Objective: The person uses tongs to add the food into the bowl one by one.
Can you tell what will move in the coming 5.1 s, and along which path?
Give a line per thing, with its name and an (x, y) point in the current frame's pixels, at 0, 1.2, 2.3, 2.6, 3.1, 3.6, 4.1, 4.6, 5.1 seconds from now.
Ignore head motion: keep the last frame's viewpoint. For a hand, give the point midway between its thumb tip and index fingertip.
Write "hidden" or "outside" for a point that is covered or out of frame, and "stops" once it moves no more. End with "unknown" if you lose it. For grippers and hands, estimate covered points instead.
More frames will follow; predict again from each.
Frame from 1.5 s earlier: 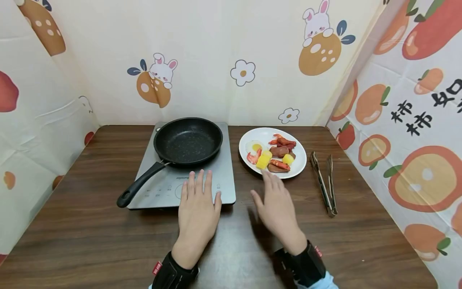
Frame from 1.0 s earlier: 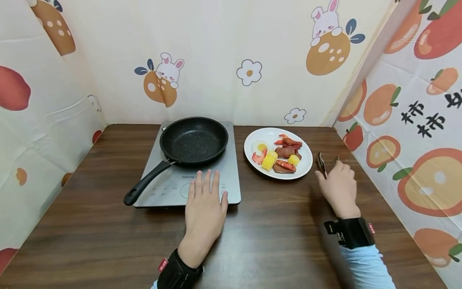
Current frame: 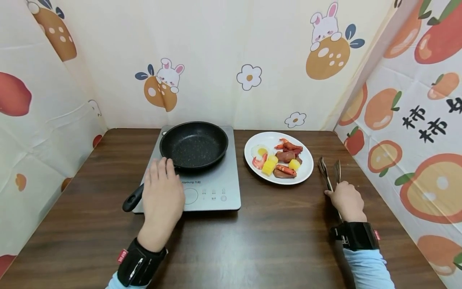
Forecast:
metal tongs: (332, 182) (324, 139) (289, 122) (287, 119) (284, 116) (277, 114) (277, 124) stops
orange shrimp: (282, 144) (282, 144) (282, 144) (275, 138) (273, 136) (269, 142) (269, 142) (273, 143) (275, 139)
left hand: (171, 168) (157, 164) stops
right hand: (337, 193) (338, 162) (300, 146) (302, 145) (300, 144) (296, 144) (294, 147) (292, 146) (297, 147)

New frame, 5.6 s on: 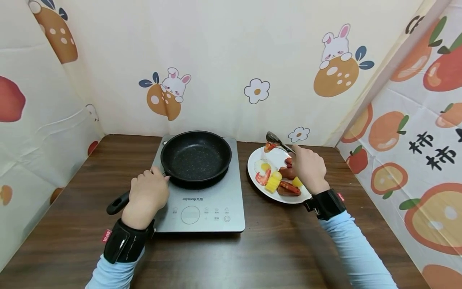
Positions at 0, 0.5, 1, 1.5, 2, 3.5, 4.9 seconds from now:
metal tongs: (286, 147) (262, 137) (218, 140) (202, 149) (198, 156) (226, 153) (311, 166)
orange shrimp: (270, 146) (244, 135) (204, 142) (197, 152) (192, 154) stops
right hand: (292, 155) (268, 145) (227, 147) (209, 156) (205, 162) (232, 156) (318, 171)

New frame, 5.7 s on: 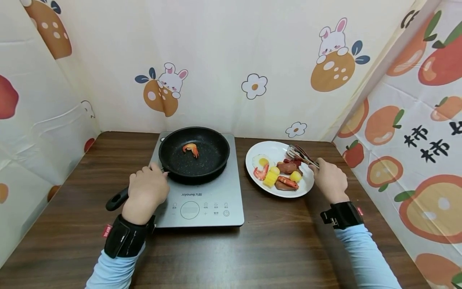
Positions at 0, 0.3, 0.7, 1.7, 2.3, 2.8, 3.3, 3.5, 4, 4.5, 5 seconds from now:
metal tongs: (308, 160) (309, 159) (306, 157) (279, 146) (236, 141) (221, 144) (218, 146) (216, 147) (217, 148) (220, 151) (231, 152)
reddish-brown chicken drumstick: (295, 157) (296, 153) (293, 148) (262, 135) (219, 132) (207, 137) (204, 141) (203, 142) stops
right hand: (316, 167) (317, 166) (313, 163) (284, 153) (241, 148) (228, 151) (223, 154) (223, 155) (223, 156) (226, 158) (237, 158)

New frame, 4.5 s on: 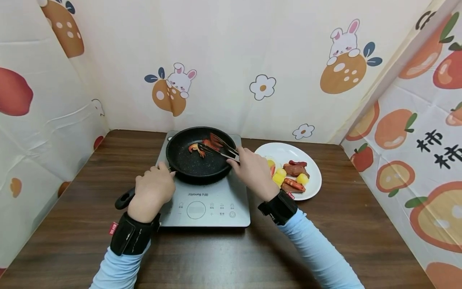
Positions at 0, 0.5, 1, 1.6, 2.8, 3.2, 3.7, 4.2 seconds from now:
metal tongs: (227, 151) (238, 152) (272, 153) (304, 166) (322, 170) (319, 168) (316, 167) (309, 162)
dark red chicken drumstick: (298, 164) (298, 164) (298, 164) (298, 164) (298, 164) (300, 163) (297, 159) (290, 152)
right hand: (233, 158) (244, 159) (279, 161) (312, 173) (328, 176) (327, 175) (324, 176) (315, 168)

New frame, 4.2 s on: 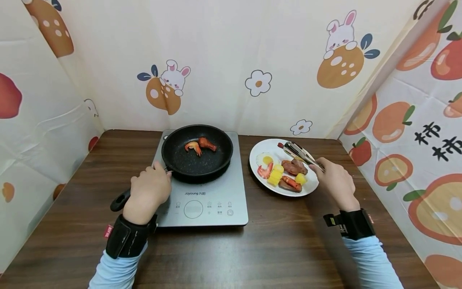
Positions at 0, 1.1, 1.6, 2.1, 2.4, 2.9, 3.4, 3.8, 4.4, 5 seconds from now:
metal tongs: (307, 158) (284, 149) (249, 147) (214, 153) (205, 151) (201, 154) (200, 154) (203, 154) (209, 159) (253, 162)
dark red chicken drumstick: (287, 149) (263, 137) (227, 137) (192, 149) (186, 148) (183, 151) stops
right hand: (313, 165) (292, 159) (258, 157) (221, 159) (212, 158) (207, 160) (207, 162) (211, 162) (217, 163) (261, 170)

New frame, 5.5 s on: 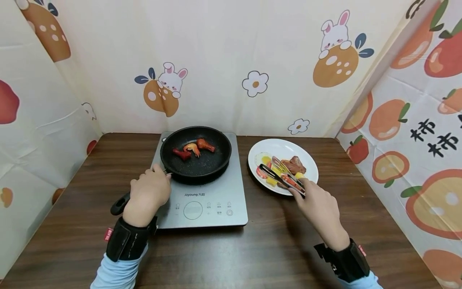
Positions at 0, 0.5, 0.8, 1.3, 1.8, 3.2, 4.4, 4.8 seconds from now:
metal tongs: (287, 179) (291, 185) (289, 186) (290, 185) (292, 185) (221, 158) (205, 165) (206, 166)
yellow corn piece: (272, 180) (272, 180) (272, 180) (275, 176) (277, 174) (199, 153) (187, 165) (188, 166)
right hand: (297, 188) (299, 195) (298, 197) (299, 196) (301, 197) (228, 164) (214, 175) (214, 174)

